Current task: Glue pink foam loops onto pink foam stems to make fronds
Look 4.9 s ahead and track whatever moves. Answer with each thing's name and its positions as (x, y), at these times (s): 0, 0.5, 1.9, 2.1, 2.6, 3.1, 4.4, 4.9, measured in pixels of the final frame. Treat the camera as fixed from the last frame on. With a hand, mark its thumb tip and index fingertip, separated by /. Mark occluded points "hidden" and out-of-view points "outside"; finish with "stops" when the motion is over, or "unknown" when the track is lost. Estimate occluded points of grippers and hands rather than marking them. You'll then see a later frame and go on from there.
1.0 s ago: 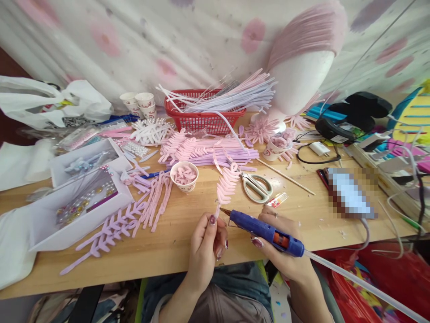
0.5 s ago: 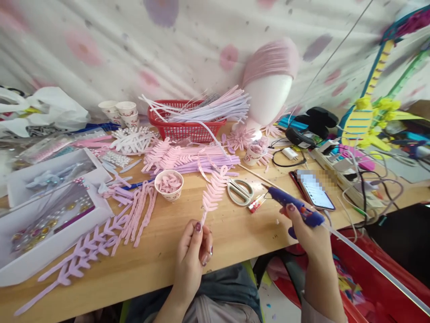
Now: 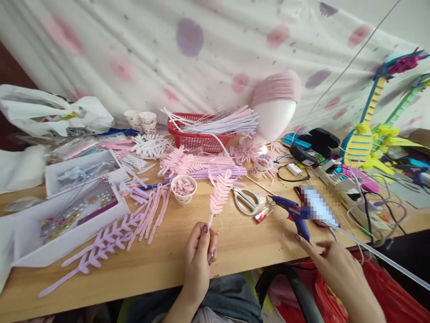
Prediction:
pink leafy frond: (220, 192) (146, 195) (227, 185) (227, 184) (221, 187) (223, 190) (225, 193) (217, 187)
short pink fuzzy piece: hidden hidden (242, 236) (243, 239) (233, 236) (231, 240) (230, 241) (240, 230)
left hand: (206, 226)/(212, 239) (152, 238)/(163, 246) (233, 223)/(226, 228) (235, 221)/(230, 226) (223, 220)/(221, 228) (220, 221)/(221, 231) (219, 221)/(223, 232) (220, 219)/(218, 228)
right hand: (297, 236)/(311, 247) (201, 188)/(195, 191) (243, 226)/(237, 231) (243, 228)/(237, 234) (237, 228)/(232, 235) (239, 234)/(233, 240) (235, 238)/(234, 239) (247, 225)/(245, 230)

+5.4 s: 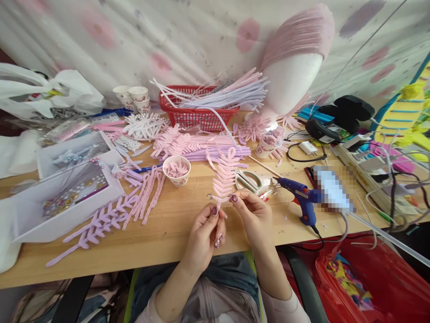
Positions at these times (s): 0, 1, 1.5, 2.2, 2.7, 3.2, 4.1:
pink leafy frond: (224, 177) (221, 176) (220, 176) (230, 183) (229, 185) (230, 186) (232, 188)
short pink fuzzy piece: (220, 199) (219, 198) (217, 199) (224, 205) (222, 208) stops
left hand: (221, 207)/(223, 218) (219, 208)/(221, 221) (218, 209)/(218, 221) (221, 216)/(221, 229) (220, 214)/(222, 225) stops
right hand: (231, 197)/(229, 200) (229, 197)/(227, 204) (239, 196)/(238, 200) (237, 189)/(234, 190) (236, 192)/(234, 195) (236, 196)/(233, 195) (265, 187)/(250, 183)

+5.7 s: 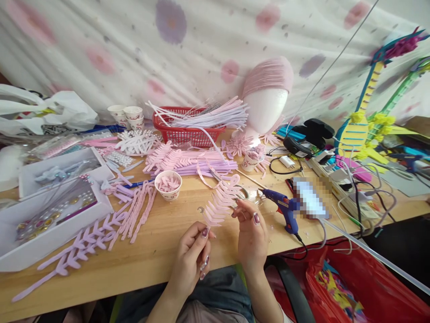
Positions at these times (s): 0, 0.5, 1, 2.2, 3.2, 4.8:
pink leafy frond: (222, 201) (221, 200) (220, 198) (221, 197) (221, 198) (191, 156)
left hand: (208, 229)/(211, 239) (207, 228)/(210, 239) (207, 227)/(210, 237) (208, 226)/(211, 237) (208, 228)/(212, 239) (219, 180)/(218, 178)
right hand: (253, 214)/(238, 205) (253, 216)/(237, 209) (251, 219)/(232, 214) (224, 222)/(221, 226) (220, 222)/(223, 233) (237, 218)/(238, 229)

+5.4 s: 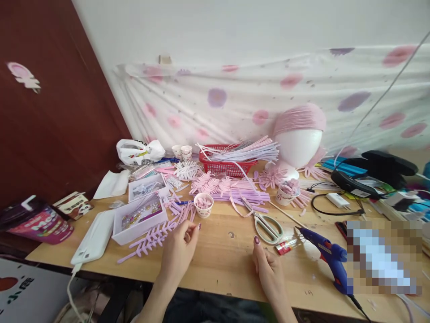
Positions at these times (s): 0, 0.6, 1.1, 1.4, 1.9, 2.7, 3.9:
pink stem with looped tip: hidden hidden (194, 219) (211, 229) (215, 200) (235, 212) (226, 230)
paper cup of pink pieces: (204, 204) (204, 204) (204, 204) (204, 204) (204, 204) (218, 219) (224, 205)
left hand: (199, 229)/(199, 234) (184, 232)/(186, 238) (183, 238)/(187, 241) (190, 242)/(196, 244) (174, 220)/(178, 220) (194, 204)/(196, 205) (207, 217)/(205, 226)
right hand: (255, 239)/(262, 268) (247, 237)/(257, 267) (203, 230)/(204, 239) (205, 229)/(207, 244) (208, 202)/(218, 213) (227, 216)/(235, 229) (216, 229)/(215, 242)

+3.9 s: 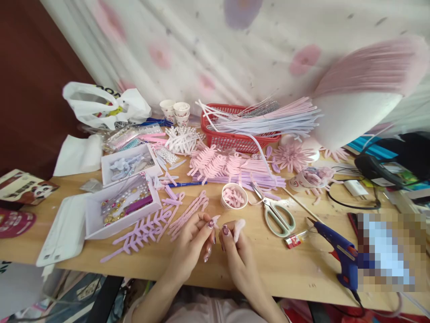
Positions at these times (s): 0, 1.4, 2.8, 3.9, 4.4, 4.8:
blue hot glue gun: (341, 250) (341, 250) (341, 250) (341, 250) (317, 259) (291, 269)
pink stem with looped tip: (237, 231) (245, 233) (244, 222) (236, 250) stops
short pink fuzzy piece: (214, 220) (224, 243) (222, 232) (250, 257) (250, 253) (252, 258)
left hand: (215, 221)/(210, 227) (203, 222)/(204, 220) (222, 224)/(218, 230) (250, 252)/(245, 257) (250, 250)/(248, 255) (250, 255)/(250, 261)
right hand: (225, 230)/(222, 242) (230, 237)/(238, 255) (227, 227)/(233, 243) (342, 273)/(352, 289) unknown

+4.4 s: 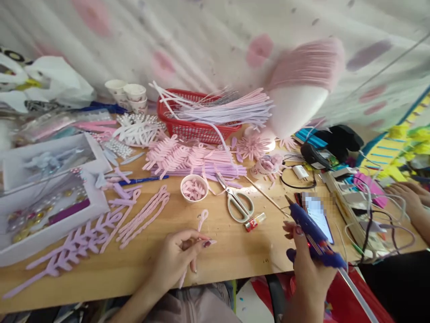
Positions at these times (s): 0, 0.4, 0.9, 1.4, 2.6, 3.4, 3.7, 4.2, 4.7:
blue hot glue gun: (267, 236) (245, 251) (242, 252) (242, 252) (291, 225) (286, 222) stops
pink stem with looped tip: (193, 245) (194, 244) (193, 244) (194, 245) (192, 244) (197, 241) (197, 240) (195, 242) (203, 240)
short pink fuzzy piece: (210, 242) (211, 247) (210, 247) (211, 247) (209, 247) (215, 244) (215, 245) (212, 245) (221, 226)

